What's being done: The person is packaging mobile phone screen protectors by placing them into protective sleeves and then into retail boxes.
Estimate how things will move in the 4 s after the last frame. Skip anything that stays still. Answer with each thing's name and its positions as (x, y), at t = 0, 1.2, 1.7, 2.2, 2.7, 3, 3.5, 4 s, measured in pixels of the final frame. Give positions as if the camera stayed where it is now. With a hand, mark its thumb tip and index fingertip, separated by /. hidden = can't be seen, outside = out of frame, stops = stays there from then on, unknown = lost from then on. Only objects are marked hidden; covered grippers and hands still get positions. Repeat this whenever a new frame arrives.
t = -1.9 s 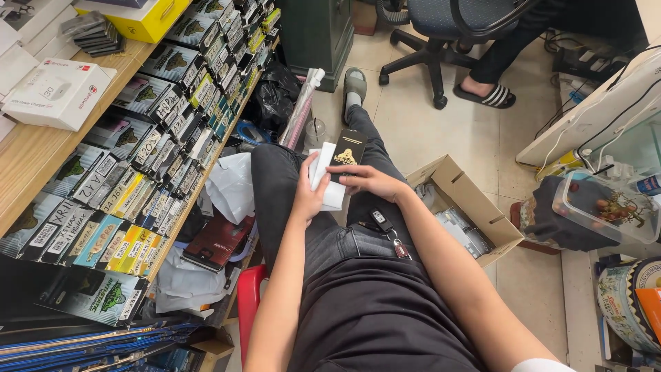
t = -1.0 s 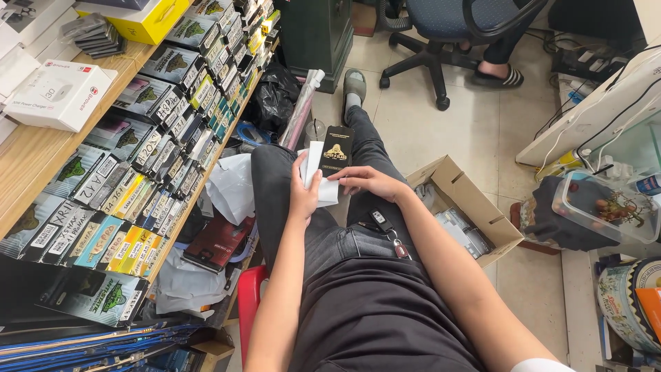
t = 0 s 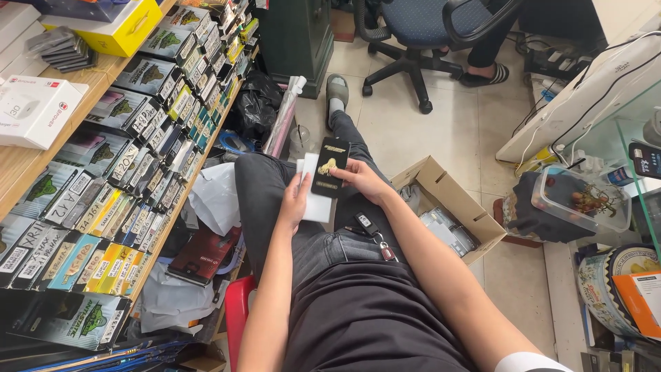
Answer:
black screen protector with gold logo: (329, 167) (337, 152) (335, 159) hidden hidden hidden hidden hidden
white protective sleeve: (315, 198) (322, 200) (323, 201) (321, 200) (417, 140) (444, 226) (435, 238) hidden
white protective sleeve: (301, 167) (303, 170) (305, 170) (304, 169) (310, 189) (309, 190) (311, 189) (315, 190)
left hand: (313, 174)/(318, 169) (318, 178)/(320, 180) (319, 180)/(318, 183) (318, 178)/(320, 180) (308, 179)/(320, 177) (307, 181)/(319, 178) (311, 188)/(316, 170) (318, 184)/(294, 157)
right hand: (331, 170)/(331, 170) (336, 157)/(339, 153) (344, 159)/(348, 139) (329, 180)/(325, 170) (439, 133)/(443, 129) (460, 213)/(465, 213) (450, 236)/(463, 231) (344, 146)/(339, 141)

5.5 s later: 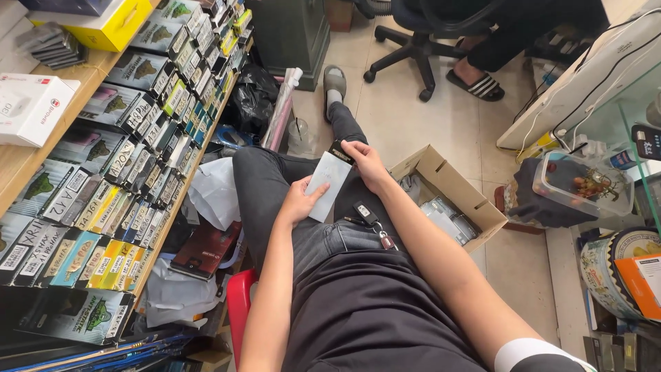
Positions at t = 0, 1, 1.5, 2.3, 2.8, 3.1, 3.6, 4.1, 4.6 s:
white protective sleeve: (326, 185) (316, 189) (307, 184) (311, 183) (315, 184) (311, 182) (310, 182) (305, 182) (314, 185)
black screen protector with gold logo: (341, 153) (331, 159) (318, 150) (329, 152) (329, 158) (327, 151) (323, 154) (314, 150) (329, 156)
left hand: (331, 183)/(328, 183) (321, 173)/(321, 179) (305, 171)/(308, 177) (314, 173)/(314, 178) (317, 173)/(318, 179) (312, 172)/(314, 175) (312, 171)/(312, 176) (302, 172)/(305, 177) (317, 174)/(318, 178)
right hand: (340, 145)/(338, 149) (346, 138)/(344, 144) (315, 172)/(304, 155) (317, 181)/(306, 161) (331, 153)/(337, 126) (319, 175)/(309, 167) (322, 160)/(315, 143) (319, 172)/(311, 174) (324, 162)/(322, 137)

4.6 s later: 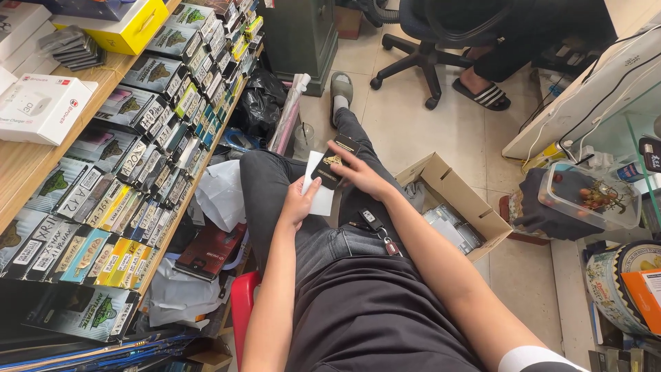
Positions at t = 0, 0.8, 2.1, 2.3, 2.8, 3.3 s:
black screen protector with gold logo: (335, 161) (323, 154) (335, 158) (335, 165) (336, 160) (332, 159)
right hand: (330, 167)/(328, 142) (324, 171)/(316, 156) (326, 175)/(314, 166) (340, 152)/(343, 134) (324, 181)/(312, 169) (326, 174)/(318, 156)

